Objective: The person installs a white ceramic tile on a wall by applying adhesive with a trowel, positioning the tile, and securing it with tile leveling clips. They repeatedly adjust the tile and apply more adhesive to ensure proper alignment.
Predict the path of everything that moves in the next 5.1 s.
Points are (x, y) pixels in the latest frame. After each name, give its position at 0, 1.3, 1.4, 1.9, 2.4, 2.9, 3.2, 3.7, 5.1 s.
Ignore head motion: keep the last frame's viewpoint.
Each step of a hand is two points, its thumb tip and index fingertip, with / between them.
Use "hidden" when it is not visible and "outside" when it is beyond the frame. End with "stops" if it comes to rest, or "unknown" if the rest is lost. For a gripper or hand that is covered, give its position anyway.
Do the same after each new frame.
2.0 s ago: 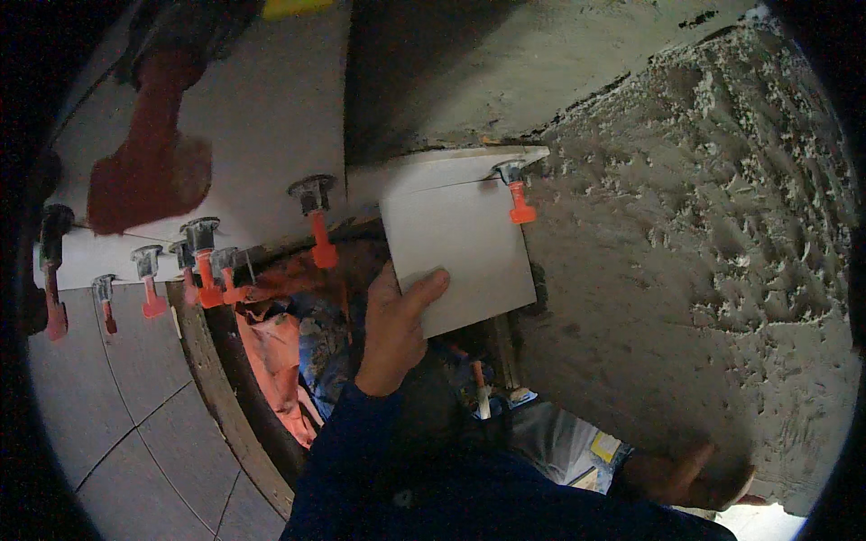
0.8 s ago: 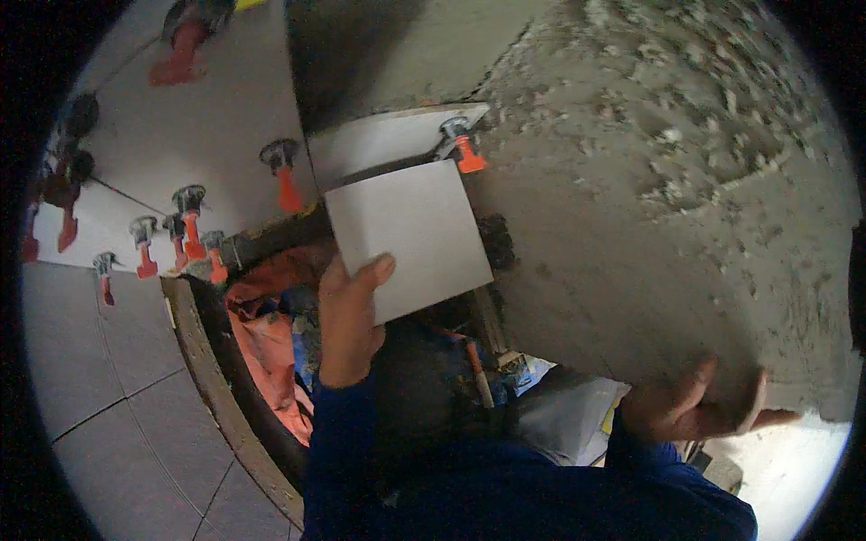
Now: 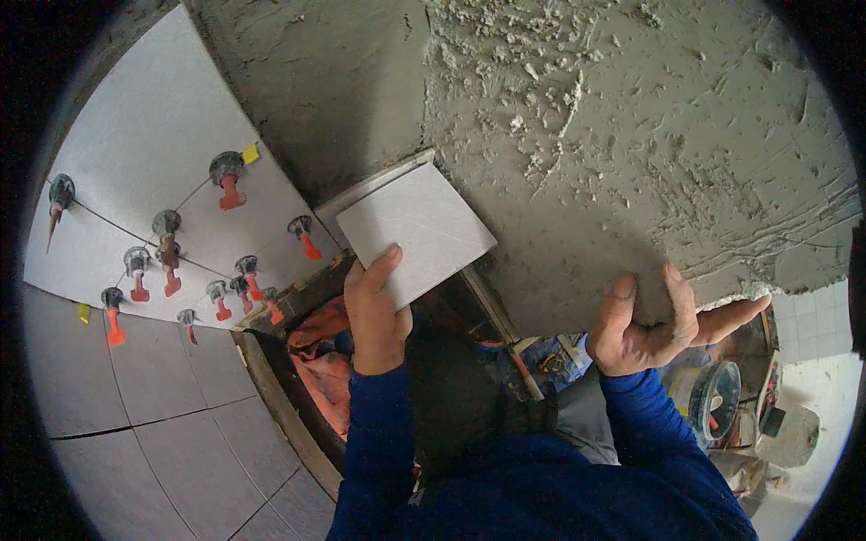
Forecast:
white square ceramic tile: (417, 233) (421, 228) (421, 229) (420, 223) (421, 221) (415, 217) (424, 217) stops
left hand: (392, 249)/(389, 232) (400, 245)/(396, 229) (401, 242)/(397, 227) (400, 234)/(397, 221) (400, 233)/(398, 219) (400, 225)/(399, 209) stops
right hand: (612, 284)/(658, 276) (621, 296)/(665, 283) (627, 293)/(669, 283) (629, 284)/(670, 275) (625, 271)/(664, 263) (473, 187)/(444, 160) (417, 116)/(407, 109) (444, 130)/(423, 128) (443, 133)/(431, 136)

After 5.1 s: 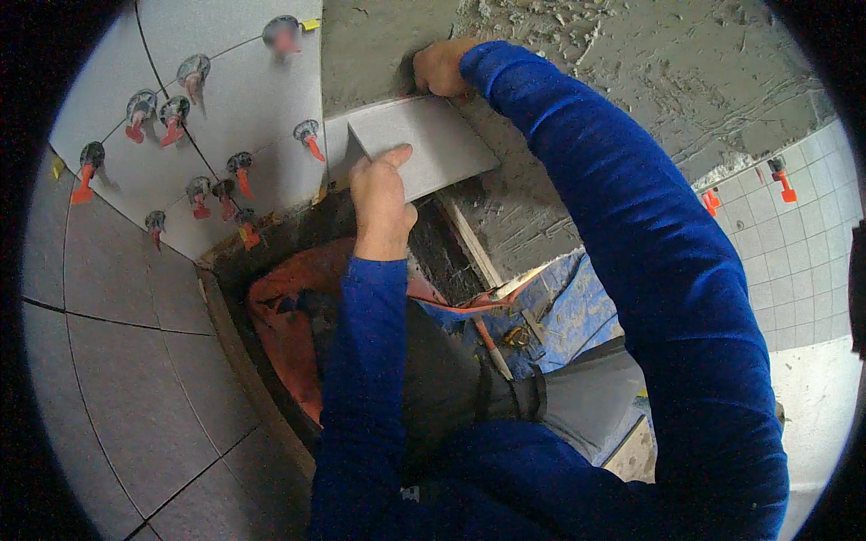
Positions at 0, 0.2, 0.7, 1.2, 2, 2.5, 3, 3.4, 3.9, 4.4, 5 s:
white square ceramic tile: (425, 149) (426, 149) (423, 147) (424, 147) (419, 267) (411, 265) (398, 279) (402, 315) (411, 314) (334, 333) (348, 355)
left hand: (404, 145)/(404, 137) (405, 145)/(404, 138) (403, 143)/(403, 134) (403, 140)/(404, 134) (396, 279)/(397, 263) (385, 283)/(387, 268) (370, 285)/(372, 278) (382, 326)/(381, 320) (388, 328)/(385, 317) (324, 349)/(311, 333) (340, 360)/(333, 364)
right hand: (446, 84)/(431, 89) (443, 87)/(434, 88) (449, 90)/(438, 84) (434, 87)/(431, 84) (450, 93)/(431, 83) (423, 83)/(420, 70) (593, 222)/(650, 209) (576, 213)/(594, 197) (567, 223)/(585, 213) (584, 213)/(584, 206) (570, 235)/(599, 205)

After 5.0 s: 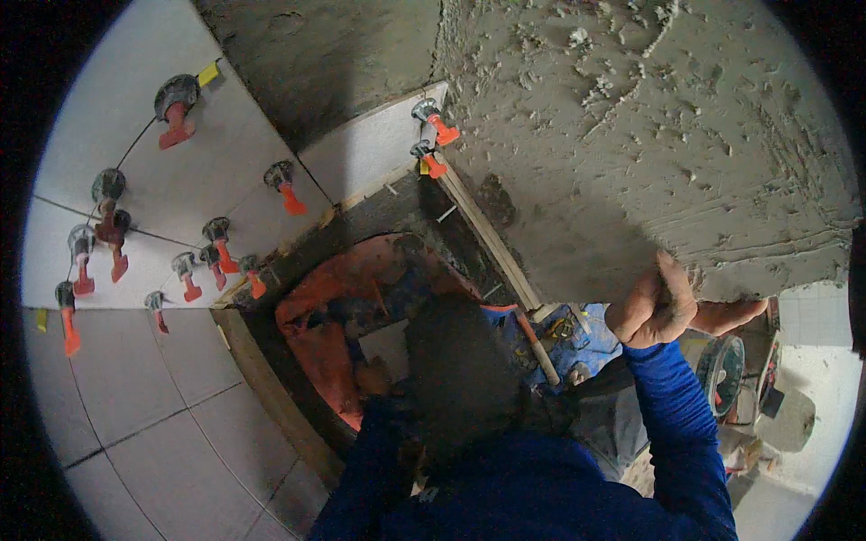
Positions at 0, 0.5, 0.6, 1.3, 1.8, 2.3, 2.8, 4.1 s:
orange-handled pointed trowel: hidden (714, 394) (714, 394) (714, 394) (714, 394) (705, 380) (725, 400) (707, 429)
left hand: (379, 356)/(373, 360) (420, 263)/(413, 248) (415, 241)/(408, 230) (500, 299)/(487, 270) (567, 329)/(553, 300) (540, 355)/(520, 330) (467, 406)/(440, 388) (698, 444)/(694, 435)
right hand: (620, 276)/(659, 247) (604, 324)/(621, 300) (655, 372)/(669, 357) (655, 441)/(655, 441) (691, 446)/(694, 450) (705, 382)/(709, 385) (729, 405)/(733, 406) (690, 450)/(679, 441)

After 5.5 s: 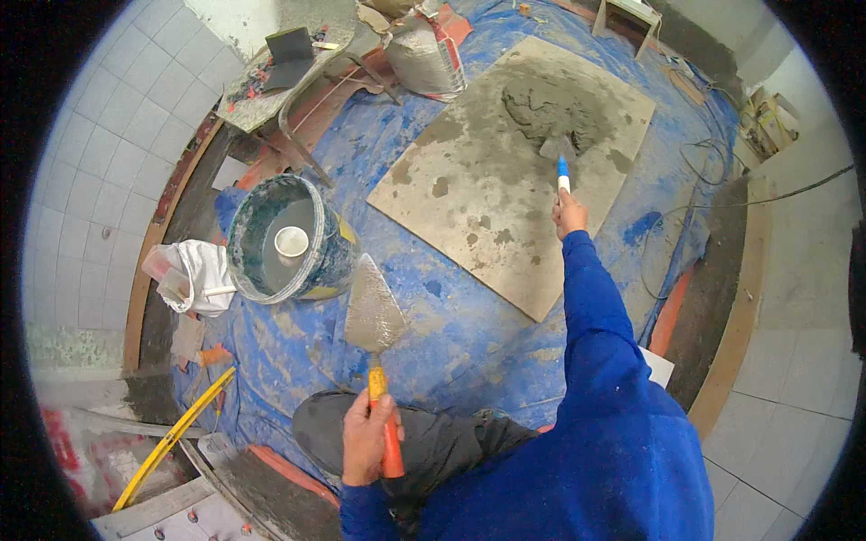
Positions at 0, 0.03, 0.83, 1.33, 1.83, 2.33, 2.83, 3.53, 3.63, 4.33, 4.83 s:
orange-handled pointed trowel: (376, 362) (373, 359) (273, 371) (239, 460) outside outside outside outside outside outside outside
trowel with blue and white handle: (562, 168) (564, 165) (395, 294) (385, 324) (284, 417) outside outside outside outside outside outside
left hand: (388, 394)/(394, 392) (383, 392)/(390, 393) (275, 422)/(292, 382) (252, 496)/(258, 459) outside outside outside outside outside outside outside
right hand: (562, 186)/(558, 194) (562, 187)/(558, 195) (423, 310)/(414, 283) (425, 325)/(406, 306) (318, 421)/(300, 397) outside outside outside outside outside outside

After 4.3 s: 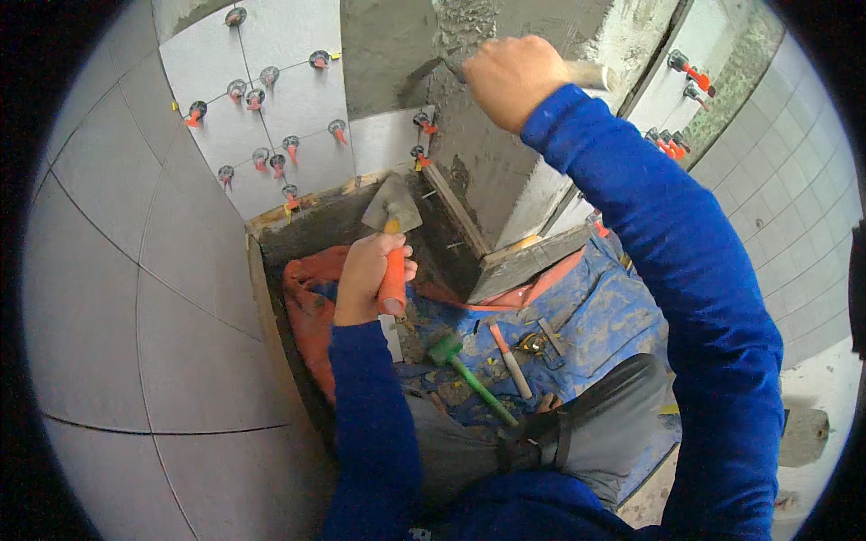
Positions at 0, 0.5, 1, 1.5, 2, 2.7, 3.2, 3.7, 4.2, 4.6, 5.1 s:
trowel with blue and white handle: (464, 74) (432, 73) hidden hidden hidden hidden hidden (462, 12) hidden hidden hidden
right hand: (485, 79)/(490, 80) (449, 68)/(458, 67) (420, 65)/(426, 64) (401, 58)/(407, 56) (403, 58)/(410, 57) (402, 45)/(411, 42) (400, 58)/(407, 57) (406, 64)/(414, 62) (396, 48)/(403, 47) stops

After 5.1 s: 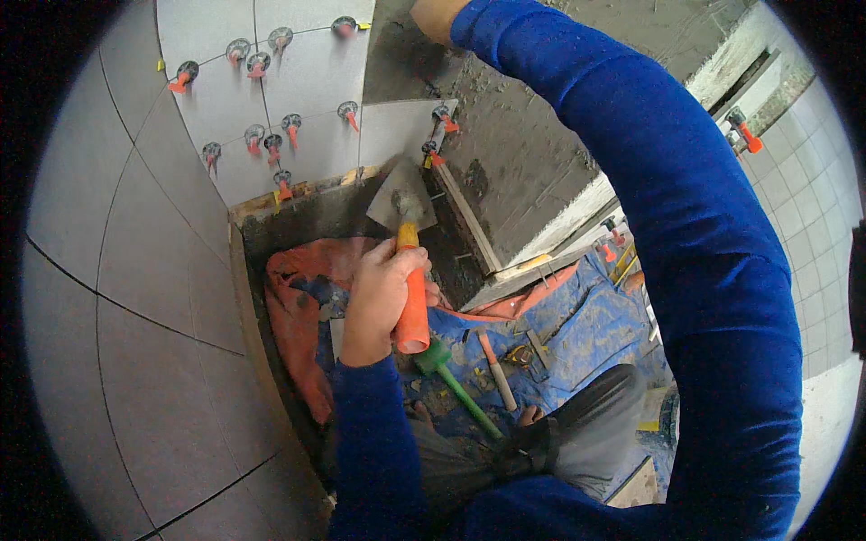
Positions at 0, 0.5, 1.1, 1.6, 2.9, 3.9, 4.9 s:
orange-handled pointed trowel: (407, 238) (408, 233) (377, 230) (384, 227) (384, 213) (374, 220) (391, 221)
trowel with blue and white handle: hidden (493, 8) (546, 197) (499, 244) (512, 124) (454, 62) (447, 49)
left hand: (423, 249)/(422, 249) (421, 245)/(422, 247) (381, 252)/(391, 244) (397, 262)/(390, 229) (387, 254)/(390, 219) (383, 247)/(386, 227) (400, 252)/(401, 227)
right hand: (427, 30)/(434, 29) (424, 46)/(432, 47) (572, 235)/(576, 201) (520, 281)/(524, 246) (538, 173)/(543, 127) (474, 48)/(477, 46) (464, 31)/(469, 30)

